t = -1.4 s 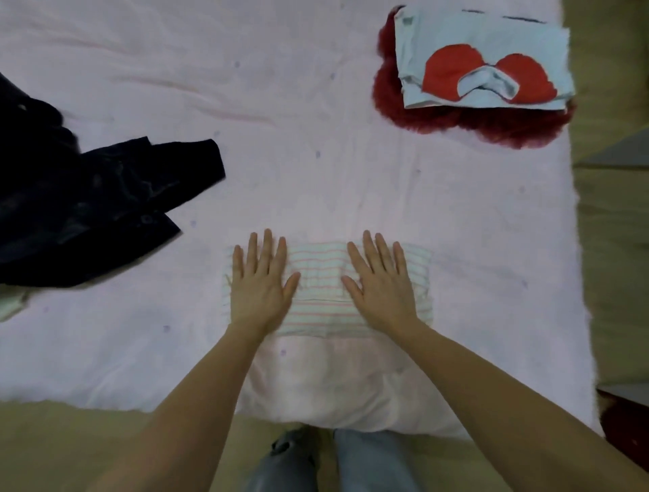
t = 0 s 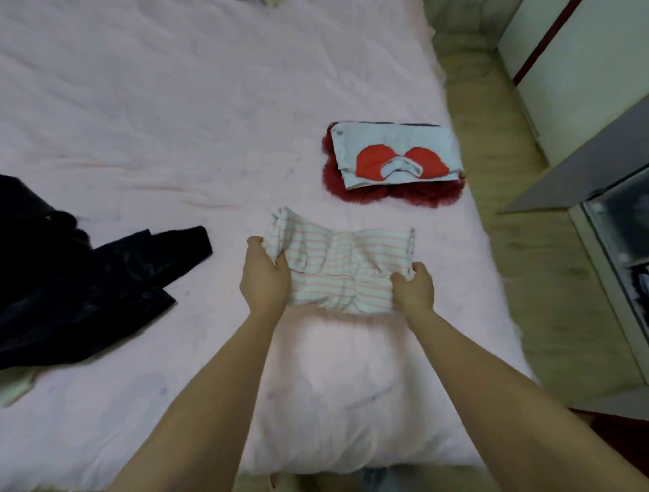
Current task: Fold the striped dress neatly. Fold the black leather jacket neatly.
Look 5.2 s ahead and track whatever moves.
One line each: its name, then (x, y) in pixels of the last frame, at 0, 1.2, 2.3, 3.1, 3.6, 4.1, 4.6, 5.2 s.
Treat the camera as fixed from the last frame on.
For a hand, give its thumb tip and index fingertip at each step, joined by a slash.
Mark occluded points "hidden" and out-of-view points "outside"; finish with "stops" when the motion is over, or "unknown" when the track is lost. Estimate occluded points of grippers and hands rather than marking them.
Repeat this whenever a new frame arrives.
folded striped dress: (343, 268) (412, 133) (400, 145) stops
black leather jacket: (71, 284) (71, 284) (71, 284) (71, 284) (47, 256) (202, 158) (377, 197) (358, 215)
left hand: (276, 251)/(266, 245) (396, 134)/(374, 113) (206, 204)/(201, 208) outside outside outside (233, 172)/(237, 117) (321, 98)/(331, 163)
right hand: (394, 275)/(400, 272) (421, 131)/(427, 116) (277, 176)/(280, 181) outside outside outside outside outside

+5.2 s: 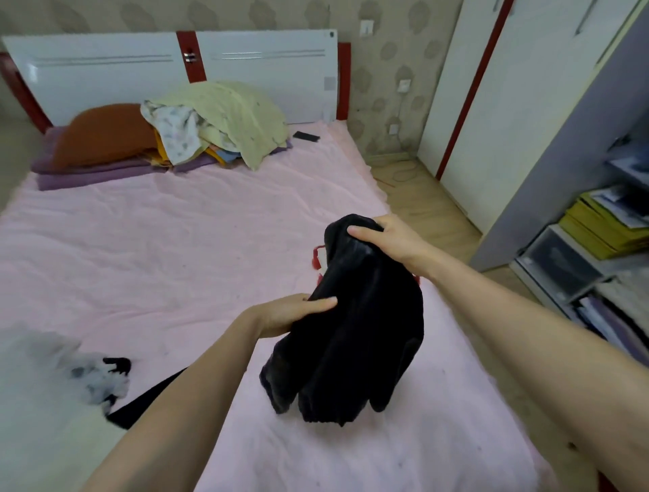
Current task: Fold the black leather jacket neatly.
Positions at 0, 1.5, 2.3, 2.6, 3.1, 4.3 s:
black leather jacket: (355, 325) (309, 286) (303, 359) (305, 403) (311, 403) (312, 408)
left hand: (339, 300)/(342, 313) (237, 239)/(242, 236) (235, 403)/(254, 372) (250, 473)/(255, 469) (306, 388)/(301, 379) (321, 338)/(309, 326)
right hand: (348, 229)/(350, 242) (355, 227)/(356, 233) (360, 377)/(346, 380) (368, 450)/(368, 461) (377, 374)/(358, 356) (359, 333)/(358, 325)

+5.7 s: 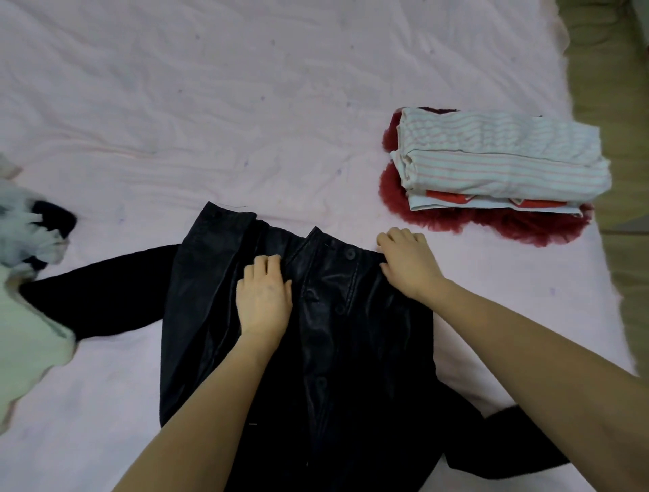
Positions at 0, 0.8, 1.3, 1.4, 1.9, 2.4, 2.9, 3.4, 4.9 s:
black leather jacket: (309, 360) (284, 369) (271, 371) (277, 367) (285, 367) (277, 387) (270, 395) (267, 402) (277, 376)
left hand: (290, 284)/(277, 263) (284, 351)/(302, 306) (202, 346)/(215, 325) (218, 372)/(240, 357) (196, 402)/(224, 392) (227, 428)/(185, 456) (167, 452)/(190, 422) (173, 464)/(185, 435) (250, 365)/(270, 335)
right hand: (383, 260)/(380, 245) (332, 283)/(326, 281) (310, 371)/(323, 357) (296, 400)/(322, 370) (372, 404)/(380, 399) (307, 441)/(302, 387) (288, 470)/(275, 478) (239, 477)/(249, 457) (302, 345)/(317, 323)

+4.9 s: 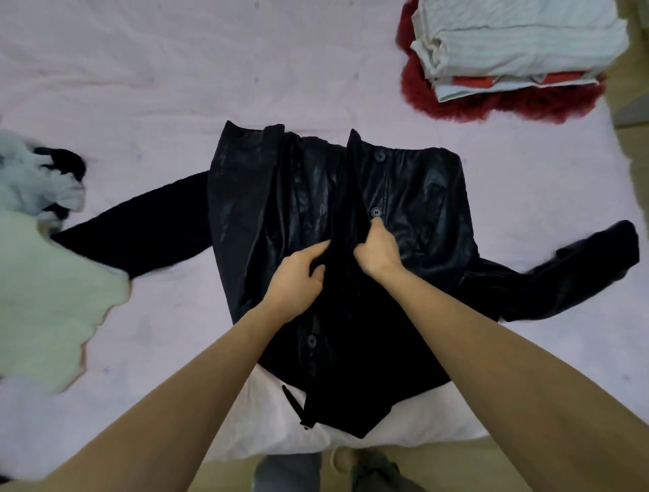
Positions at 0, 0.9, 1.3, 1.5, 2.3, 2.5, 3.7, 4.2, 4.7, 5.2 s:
black leather jacket: (343, 274) (359, 267) (359, 280) (352, 279) (336, 278) (340, 273) (340, 241) (343, 246) (342, 253) (342, 251)
left hand: (320, 263)/(332, 234) (441, 360)/(423, 363) (371, 339)/(361, 355) (334, 322)/(319, 325) (338, 257)/(325, 253) (345, 248)/(325, 251) (346, 142)/(347, 143) (350, 126)/(347, 128) (338, 144)/(344, 140) (341, 141)/(347, 148)
right hand: (359, 244)/(367, 225) (455, 253)/(441, 240) (417, 251)/(409, 220) (349, 259)/(344, 245) (361, 171)/(362, 138) (362, 152)/(362, 149) (350, 158)/(351, 157) (351, 148)/(348, 139) (346, 152)/(345, 140) (354, 146)/(356, 141)

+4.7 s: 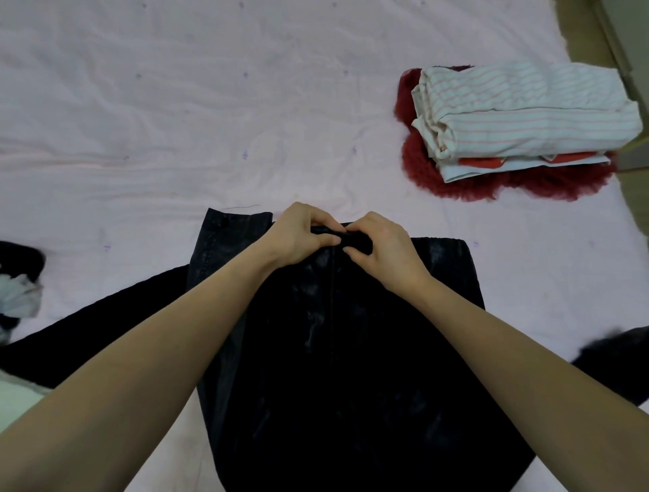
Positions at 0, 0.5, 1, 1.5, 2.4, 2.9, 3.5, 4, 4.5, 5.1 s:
black leather jacket: (345, 370) (344, 367) (343, 368) (349, 375) (339, 394) (341, 411) (347, 423) stops
left hand: (336, 239)/(342, 233) (340, 235)/(346, 241) (340, 228)/(340, 213) (316, 360)/(319, 333) outside/(326, 468) (340, 485)/(337, 484) (328, 490)/outside (330, 491)/outside outside outside
right hand: (345, 248)/(343, 231) (354, 238)/(356, 232) (340, 237)/(353, 234) (341, 386)/(342, 377) outside/(364, 490) outside (389, 491)/outside outside/(375, 490) outside outside/(344, 488)

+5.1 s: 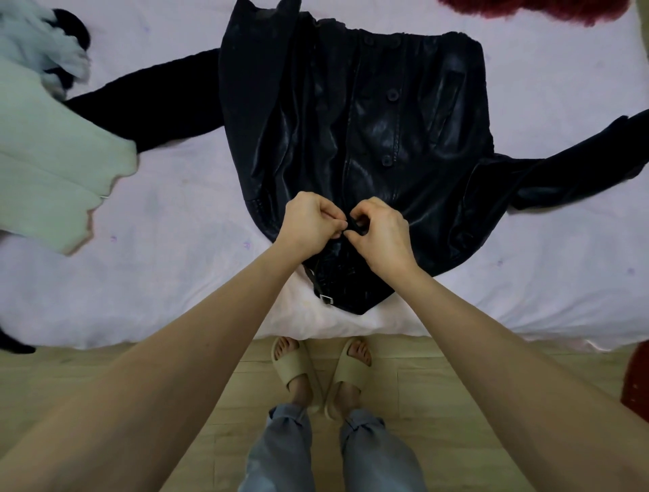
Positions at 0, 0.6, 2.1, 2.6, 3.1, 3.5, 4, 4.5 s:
black leather jacket: (357, 157) (355, 159) (356, 155) (367, 160) (413, 175) (408, 180) (386, 191) (370, 194)
left hand: (340, 224)/(343, 222) (344, 212)/(342, 219) (354, 224)/(353, 212) (439, 284)/(435, 247) (483, 276)/(474, 271) (319, 220)/(290, 227) (282, 212)/(256, 207) (317, 132)/(318, 103)
right hand: (345, 229)/(350, 217) (347, 229)/(344, 222) (406, 229)/(397, 214) (518, 236)/(503, 229) (546, 265)/(540, 256) (375, 254)/(369, 216) (335, 257)/(324, 223) (405, 140)/(390, 111)

